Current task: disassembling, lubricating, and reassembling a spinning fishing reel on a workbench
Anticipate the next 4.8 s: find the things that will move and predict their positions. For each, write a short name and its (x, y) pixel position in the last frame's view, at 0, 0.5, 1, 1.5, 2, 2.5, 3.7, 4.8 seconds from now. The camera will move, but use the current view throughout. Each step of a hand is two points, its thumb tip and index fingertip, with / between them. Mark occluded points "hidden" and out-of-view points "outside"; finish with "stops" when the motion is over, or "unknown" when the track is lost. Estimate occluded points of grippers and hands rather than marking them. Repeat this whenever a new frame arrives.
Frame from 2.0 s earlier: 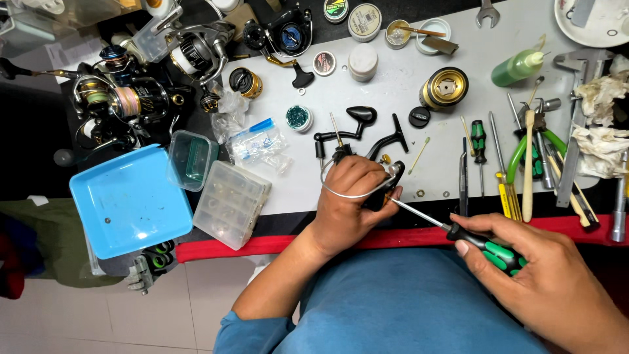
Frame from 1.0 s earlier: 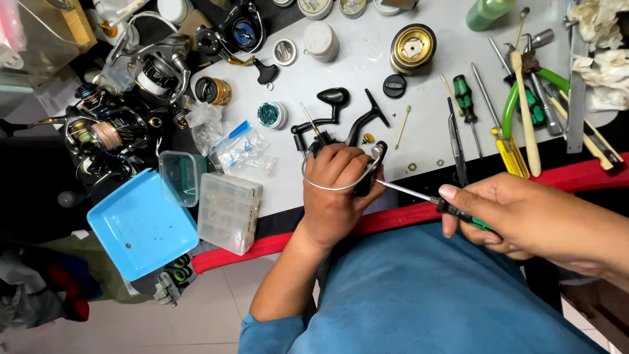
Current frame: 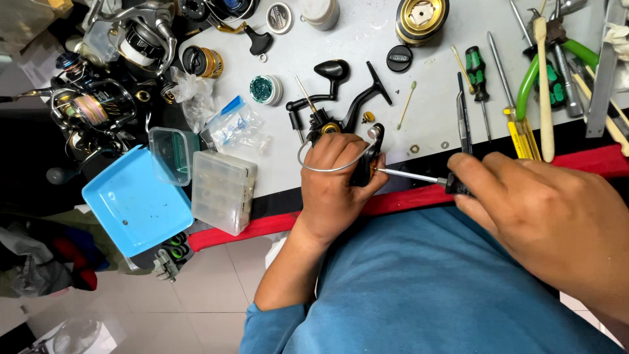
black reel rotor with wire bail: (361, 165) (359, 164) (358, 166) (345, 168) (351, 180) stops
large green and black screwdriver: (458, 185) (456, 174) (463, 180) (453, 163) (445, 157) (444, 167) stops
small gold cover plate: hidden (370, 166) (363, 170) (356, 174) (367, 184) (385, 175) (423, 125) (423, 125)
thin dark blue paintbrush: (464, 111) (464, 111) (464, 111) (464, 111) (464, 111) (464, 111) (464, 111) (479, 118)
left hand: (382, 158)/(368, 149) (379, 156)/(365, 152) (378, 159)/(360, 153) (375, 185)/(351, 150) (384, 197)/(355, 182) (390, 207)/(364, 166) (360, 208)/(373, 183) (363, 201)/(375, 178)
right hand: (455, 201)/(460, 163) (454, 191)/(467, 158) (463, 192)/(474, 172) (443, 168)/(462, 168) (426, 153)/(441, 148) (384, 195)/(387, 178) (578, 97)/(587, 80) (486, 172)/(494, 169)

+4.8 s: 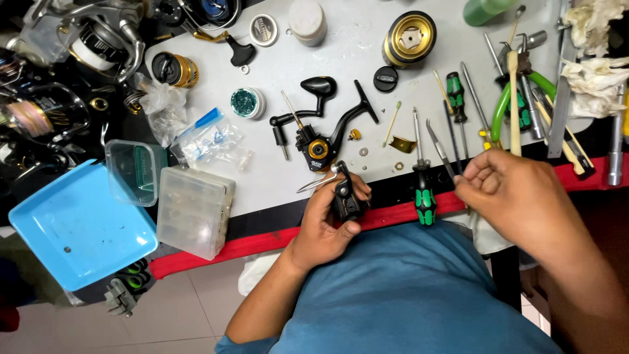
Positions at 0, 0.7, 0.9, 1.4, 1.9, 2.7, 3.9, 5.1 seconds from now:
black reel rotor with wire bail: (345, 200) (329, 66) (329, 67) (332, 74) (336, 77) (336, 81) (339, 80) (342, 83)
thin dark blue paintbrush: (453, 140) (474, 69) (437, 97) (419, 130) (428, 129) (438, 134) (448, 145) (452, 145)
left hand: (356, 225)/(363, 199) (364, 89)/(358, 53) (361, 91)/(350, 52) (358, 92)/(356, 61) (363, 97)/(357, 63) (369, 107)/(350, 52) (374, 110)/(359, 63) (375, 112)/(365, 66)
right hand: (459, 190)/(466, 187) (417, 68)/(426, 54) (391, 87)/(408, 76) (360, 104)/(376, 94) (367, 108)/(385, 97) (367, 108)/(385, 97) (383, 116)/(408, 101) (382, 120)/(399, 106)

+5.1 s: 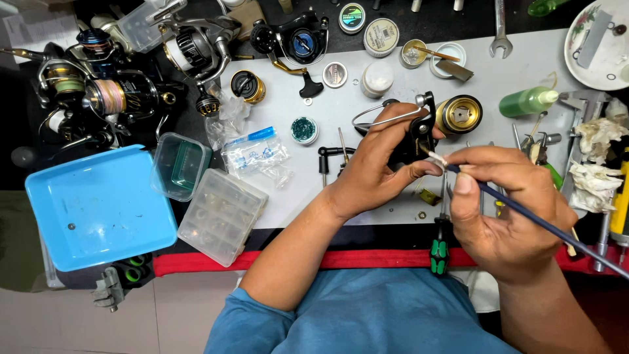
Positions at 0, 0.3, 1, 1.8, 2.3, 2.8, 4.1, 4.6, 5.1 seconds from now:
black reel rotor with wire bail: (415, 138) (416, 138) (411, 132) (414, 131) (413, 131) (423, 134) (445, 155) (411, 131) (414, 136)
small gold cover plate: (428, 197) (428, 197) (428, 197) (428, 197) (431, 207) (442, 204) (440, 175) (411, 144) (413, 147)
thin dark blue paintbrush: (521, 209) (519, 210) (575, 187) (461, 179) stops
left hand: (439, 168)/(436, 129) (437, 169)/(437, 130) (437, 167)/(430, 133) (438, 161)/(429, 129) (435, 163)/(431, 129) (428, 167)/(440, 134) (451, 182)/(460, 160) (430, 150)/(428, 127) (436, 155)/(429, 124)
right hand: (461, 177)/(473, 169) (453, 174)/(461, 166) (548, 174)/(550, 172) (446, 207)/(451, 196) (442, 210)/(444, 207) (457, 213)/(455, 208) (448, 185)/(467, 185) (451, 230)/(466, 218) (431, 241)/(454, 228)

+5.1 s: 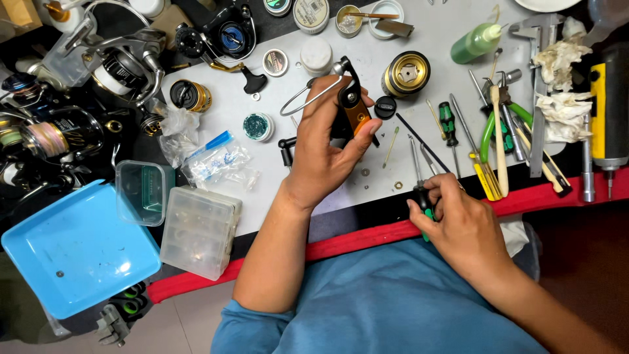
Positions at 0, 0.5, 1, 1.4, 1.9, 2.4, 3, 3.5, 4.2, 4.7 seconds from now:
black reel rotor with wire bail: (349, 106) (349, 105) (342, 103) (341, 105) (363, 112) (373, 116) (374, 121) (375, 124) (369, 120) (370, 120)
large green and black screwdriver: (424, 201) (472, 165) (411, 136) (413, 135) (465, 129) (422, 124) (421, 124) (430, 127) (451, 173) (449, 176)
small gold cover plate: (358, 117) (358, 112) (352, 111) (350, 111) (373, 120) (382, 123) hidden hidden hidden hidden
left hand: (376, 121)/(361, 90) (375, 114)/(364, 97) (369, 113)/(359, 93) (368, 111)/(360, 97) (390, 126)/(382, 106) (393, 129)/(382, 100) (392, 129)/(382, 97) (392, 137)/(388, 109) (384, 126)/(377, 100) (385, 128)/(379, 101)
right hand: (412, 208)/(432, 190) (466, 170)/(469, 144) (403, 142)/(410, 128) (402, 144)/(411, 134) (434, 143)/(436, 134) (388, 124)/(395, 124) (388, 125)/(396, 125) (409, 140)/(419, 117) (452, 178)/(461, 162) (451, 181)/(461, 166)

